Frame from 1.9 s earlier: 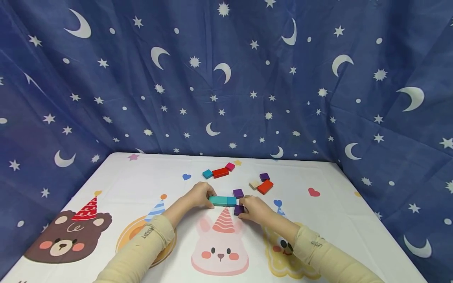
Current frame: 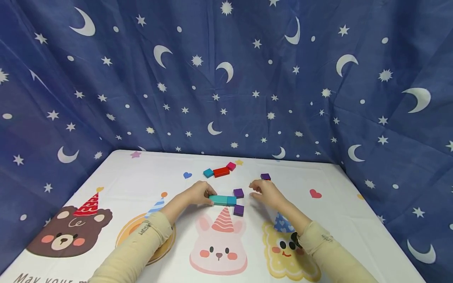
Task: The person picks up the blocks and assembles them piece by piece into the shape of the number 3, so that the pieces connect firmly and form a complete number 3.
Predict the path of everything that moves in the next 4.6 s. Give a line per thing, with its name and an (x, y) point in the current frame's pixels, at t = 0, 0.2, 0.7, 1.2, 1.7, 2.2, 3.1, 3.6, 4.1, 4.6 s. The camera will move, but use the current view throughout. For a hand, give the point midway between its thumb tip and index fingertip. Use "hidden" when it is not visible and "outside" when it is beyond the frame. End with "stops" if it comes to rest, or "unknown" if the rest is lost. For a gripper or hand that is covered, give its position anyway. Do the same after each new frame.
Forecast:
natural wood cube: (255, 184) (255, 184) (255, 184) (255, 184) (253, 184) (252, 184) (249, 183) (246, 184) (246, 192) (243, 202)
right hand: (249, 192) (251, 188) (252, 185) (254, 183) (254, 186) (253, 186) (249, 182) (244, 183) (245, 191) (243, 203)

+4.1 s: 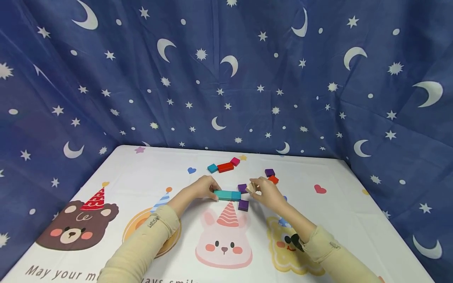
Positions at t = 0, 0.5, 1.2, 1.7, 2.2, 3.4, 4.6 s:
natural wood cube: (251, 188) (249, 198) (246, 214) (242, 216) stops
right hand: (250, 187) (248, 199) (245, 216) (242, 219) (245, 222) (245, 219) (250, 210)

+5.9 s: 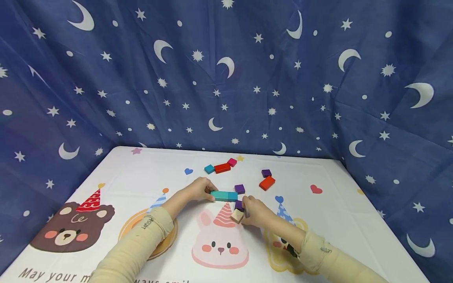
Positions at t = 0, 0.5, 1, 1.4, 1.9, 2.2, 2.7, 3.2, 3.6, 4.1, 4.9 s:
orange rectangular block: (267, 183) (267, 183) (267, 183) (267, 183) (267, 183) (267, 183) (267, 183) (267, 183) (276, 183) (284, 184) (284, 184)
left hand: (215, 196) (216, 196) (215, 197) (217, 193) (225, 184) (233, 179) (245, 175) (242, 174) (255, 174) (269, 168) (262, 180)
right hand: (241, 215) (240, 220) (240, 221) (250, 212) (264, 196) (271, 189) (273, 185) (269, 186) (278, 187) (286, 187) (286, 187)

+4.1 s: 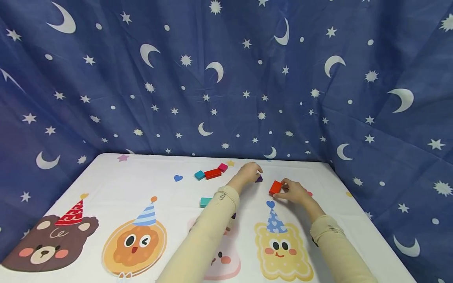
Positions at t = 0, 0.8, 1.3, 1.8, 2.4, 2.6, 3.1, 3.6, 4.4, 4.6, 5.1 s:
orange rectangular block: (275, 188) (275, 189) (275, 187) (273, 186) (271, 181) (268, 178) (255, 176) (249, 184) (229, 203) (224, 207) (213, 212)
purple cube: (259, 178) (254, 182) (250, 180) (234, 176) (218, 173) (214, 172) (210, 173) (206, 189) (199, 205) (195, 210) (184, 211)
left hand: (260, 173) (253, 184) (252, 179) (236, 176) (221, 173) (216, 172) (213, 173) (209, 190) (203, 206) (198, 211) (187, 212)
right hand: (277, 191) (277, 191) (275, 188) (275, 187) (272, 183) (269, 179) (255, 176) (250, 187) (228, 206) (224, 210) (213, 215)

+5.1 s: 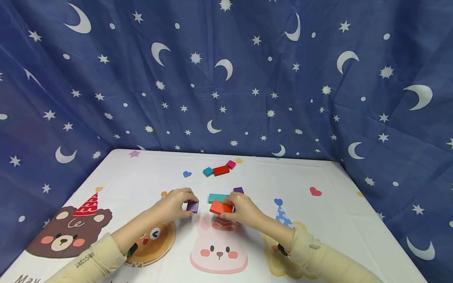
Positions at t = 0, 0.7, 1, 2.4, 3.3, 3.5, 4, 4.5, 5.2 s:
orange rectangular block: (221, 208) (211, 221) (212, 221) (218, 222) stops
purple cube: (193, 207) (191, 214) (190, 215) (189, 218) (203, 215) stops
left hand: (195, 208) (193, 215) (193, 217) (192, 219) (205, 216) stops
right hand: (221, 211) (212, 223) (218, 224) (223, 225) stops

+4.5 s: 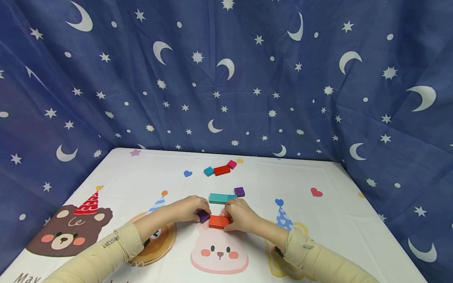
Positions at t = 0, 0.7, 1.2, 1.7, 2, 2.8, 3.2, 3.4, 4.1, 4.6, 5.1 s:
left hand: (205, 217) (207, 217) (212, 218) (204, 204) (203, 199) (208, 188) (210, 194) (211, 196) (214, 198) stops
right hand: (225, 225) (225, 225) (238, 215) (245, 204) (248, 199) (246, 193) (243, 189) (243, 187) (237, 181) (237, 170) (234, 163)

